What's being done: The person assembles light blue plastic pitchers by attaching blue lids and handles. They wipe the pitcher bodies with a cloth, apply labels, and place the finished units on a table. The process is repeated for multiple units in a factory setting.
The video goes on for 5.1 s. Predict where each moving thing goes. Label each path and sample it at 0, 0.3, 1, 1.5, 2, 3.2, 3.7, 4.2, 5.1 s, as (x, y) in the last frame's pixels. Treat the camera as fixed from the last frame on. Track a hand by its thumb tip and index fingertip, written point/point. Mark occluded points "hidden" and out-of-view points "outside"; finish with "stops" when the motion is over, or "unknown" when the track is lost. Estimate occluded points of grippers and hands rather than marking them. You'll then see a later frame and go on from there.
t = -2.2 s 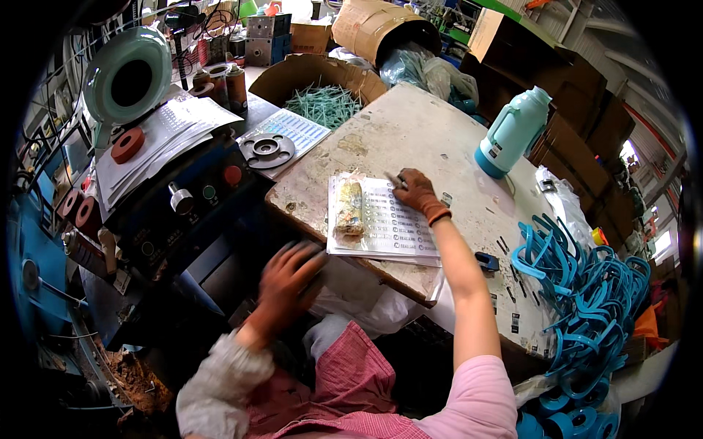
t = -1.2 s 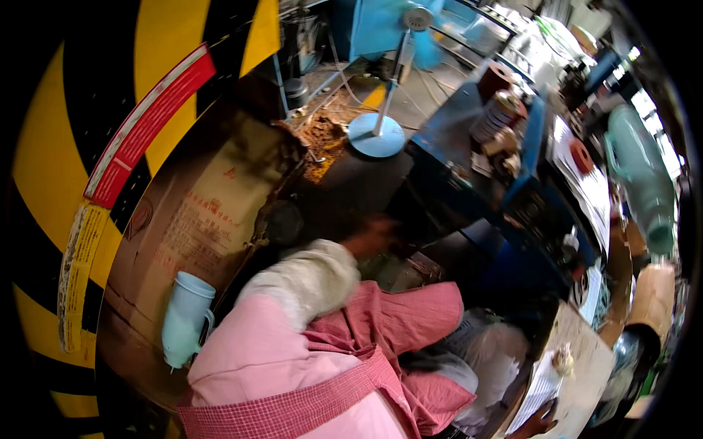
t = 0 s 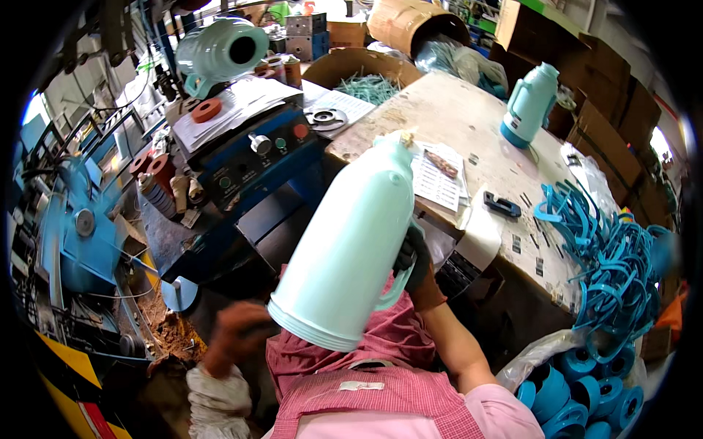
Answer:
light blue pitcher body: (351, 244) (368, 189) (197, 332) (240, 329) (324, 76) (370, 291) (369, 304) (352, 260) (354, 286)
blue and black utility knife: (502, 205) (502, 205) (502, 205) (502, 205) (502, 205) (502, 205) (502, 205) (494, 201) (513, 180)
long white strip of black labels: (475, 241) (475, 241) (475, 241) (475, 241) (475, 241) (475, 241) (475, 241) (475, 241) (501, 230)
left hand: (273, 339)/(276, 327) (161, 215)/(159, 172) (151, 340)/(135, 313) (243, 327)/(228, 306) (325, 111)/(336, 84) (420, 333)/(424, 260) (427, 353)/(443, 304) (331, 169)/(331, 182) (487, 230)/(490, 220)
right hand: (413, 231)/(411, 240) (452, 213)/(436, 206) (313, 292)/(313, 276) (355, 222)/(360, 221) (406, 235)/(407, 238) (420, 317)/(416, 294) (448, 352)/(426, 332) (491, 208)/(498, 191) (508, 185)/(517, 177)

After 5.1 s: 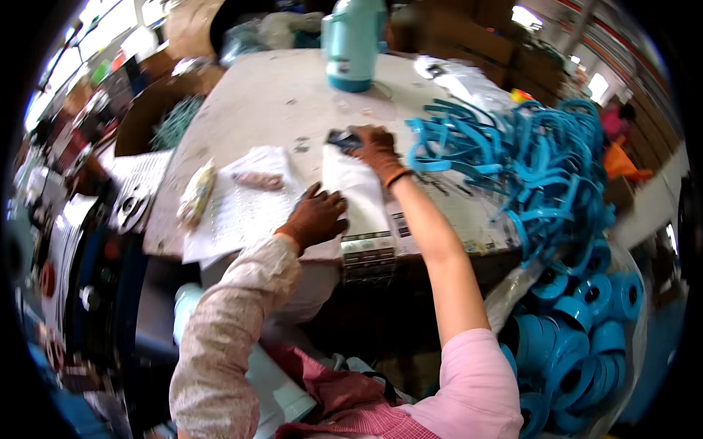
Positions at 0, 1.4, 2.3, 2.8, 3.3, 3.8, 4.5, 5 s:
light blue pitcher body: (255, 379) (255, 379) (236, 403) (239, 416) (223, 436) (217, 423) (248, 390) (248, 390)
blue and black utility knife: (346, 140) (346, 173) stops
long white strip of black labels: (360, 214) (347, 241) (330, 297) stops
stack of white sticker sheets: (242, 209) (242, 209) (242, 209) (242, 209) (242, 209) (242, 209) (230, 209) (206, 223)
small black and white label: hidden hidden (296, 431) outside outside hidden hidden hidden
left hand: (343, 224)/(341, 209) (175, 310)/(164, 301) (153, 349)/(157, 339) (150, 363)/(154, 353) (127, 410)/(133, 387) (138, 360)/(137, 349) (227, 266)/(220, 241) (214, 280)/(209, 257)
right hand: (343, 150)/(349, 133) (351, 234)/(341, 220) (298, 426)/(278, 404) (302, 438)/(279, 417) (304, 399)/(286, 371) (275, 213)/(271, 187) (249, 174)/(241, 161) (242, 184)/(228, 176)

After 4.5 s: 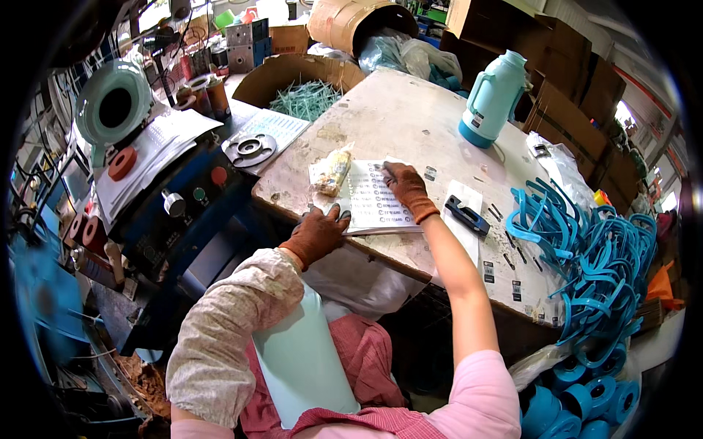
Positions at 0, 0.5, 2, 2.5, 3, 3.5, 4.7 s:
light blue pitcher body: (302, 357) (302, 357) (302, 353) (302, 316) (243, 85) (89, 133) hidden
light blue pitcher body with flower print: (112, 104) (112, 104) (112, 104) (112, 104) (215, 281) (311, 360) (283, 323)
small pinkish wrapped stick: (388, 175) hidden hidden hidden hidden (421, 159) (421, 159)
left hand: (340, 242)/(344, 219) (330, 248)/(335, 227) (282, 381)/(313, 340) (147, 188)/(145, 151) (292, 382)/(286, 369) (323, 333)/(336, 317) (231, 260)/(232, 249)
right hand: (386, 178)/(383, 163) (376, 183)/(365, 170) (350, 219)/(350, 188) (328, 221)/(299, 194) (346, 110)/(361, 67) (152, 178)/(110, 148) (576, 399)/(597, 384)

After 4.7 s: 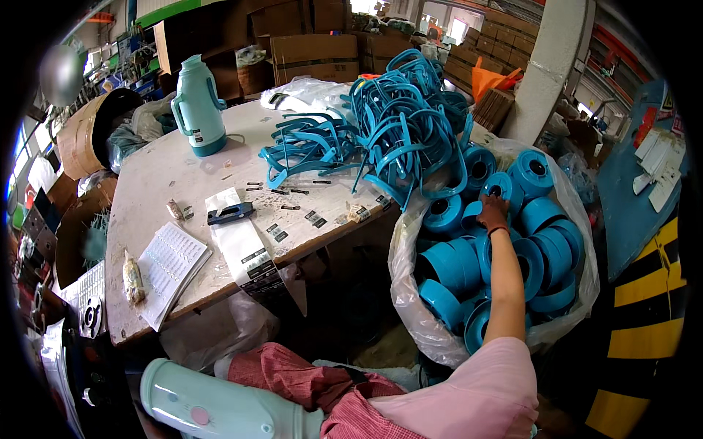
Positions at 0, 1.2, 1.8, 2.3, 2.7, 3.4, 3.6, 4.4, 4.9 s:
light blue pitcher body with flower print: (225, 408) (234, 406) (220, 417) (222, 431) (189, 426) (184, 431) (188, 431) (211, 432) (228, 429)
round blue screw-on base cap: (500, 193) (129, 388) (134, 388) (154, 401) (128, 377) (130, 395) (136, 398) (147, 404) (151, 394)
left hand: (153, 405)/(147, 398) outside/(113, 387) (178, 429)/(117, 389) (181, 433)/(132, 405) (117, 404)/(116, 381) outside/(108, 389) outside/(114, 397) (183, 433)/(129, 411) (172, 407)/(137, 392)
right hand: (478, 215)/(481, 189) (139, 374)/(116, 352) (157, 376)/(127, 345) (188, 404)/(137, 365) (130, 343)/(129, 343) (130, 366)/(122, 356) (137, 367)/(126, 358) (190, 423)/(128, 378) (152, 393)/(138, 373)

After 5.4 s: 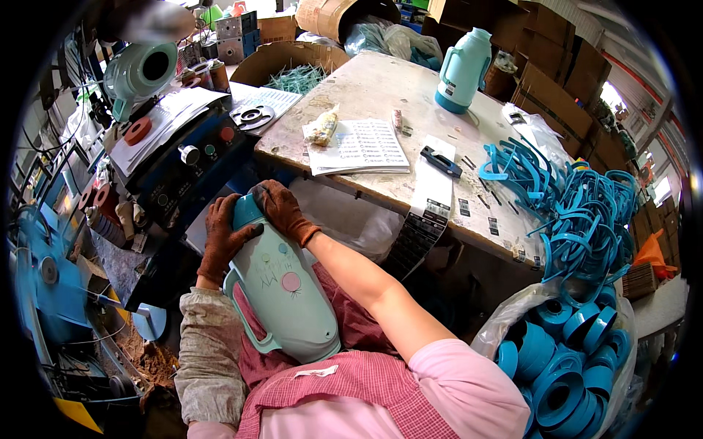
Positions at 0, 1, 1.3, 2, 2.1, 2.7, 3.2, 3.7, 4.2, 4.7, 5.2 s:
light blue pitcher body with flower print: (283, 294) (285, 288) (290, 277) (307, 327) (306, 329) (309, 340) (325, 336) (252, 261) (455, 71) (449, 79) (467, 87)
round blue screw-on base cap: (248, 211) (234, 216) (254, 203) hidden hidden hidden hidden hidden (413, 115) (430, 121) (447, 128)
blue U-shaped carry handle: hidden hidden hidden (527, 121) (397, 127) (282, 236) (284, 245) (100, 231) hidden hidden hidden
left hand: (260, 229)/(240, 196) (236, 231)/(223, 197) (236, 283)/(234, 270) (286, 273)/(289, 245) (263, 278)/(262, 250) (257, 305)/(263, 291) (263, 311)/(272, 300) (164, 249)/(153, 222) (189, 372)/(182, 366) outside outside
right hand: (260, 193)/(258, 188) (252, 192)/(250, 189) (437, 156)/(440, 143) (508, 154)/(495, 150) (450, 196)/(427, 191) (348, 287)/(338, 266) (350, 283)/(336, 265) (286, 211)/(280, 175) (461, 87)/(465, 87) (397, 69)/(407, 60) (310, 110)/(309, 95)

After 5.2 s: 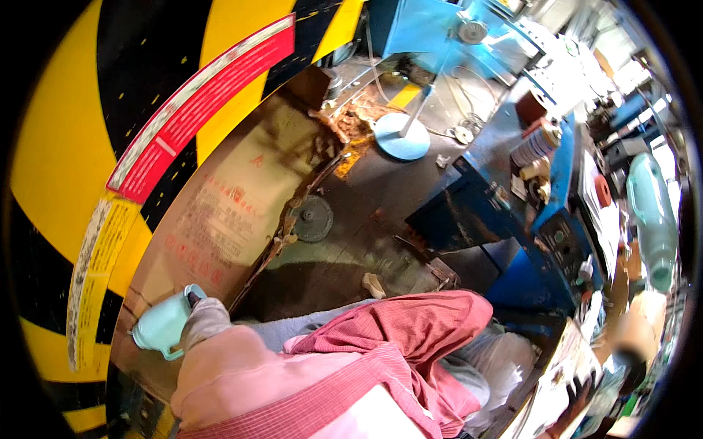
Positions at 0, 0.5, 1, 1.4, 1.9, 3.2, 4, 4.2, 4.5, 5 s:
light blue pitcher body: (167, 324) (560, 322) (585, 400) (580, 437) (607, 429) (504, 425) (499, 435) outside outside (517, 436)
left hand: (218, 279)/(211, 278) (415, 293)/(435, 289) (586, 331)/(619, 277) (566, 339)/(577, 326) (604, 360)/(626, 359) outside/(528, 437) outside outside (577, 410)/(608, 374) (537, 315)/(532, 318)
right hand: (588, 380)/(596, 373) (477, 328)/(451, 303) (494, 383)/(507, 383) (465, 373)/(487, 362) (475, 359)/(485, 356) outside/(493, 434) outside outside outside outside

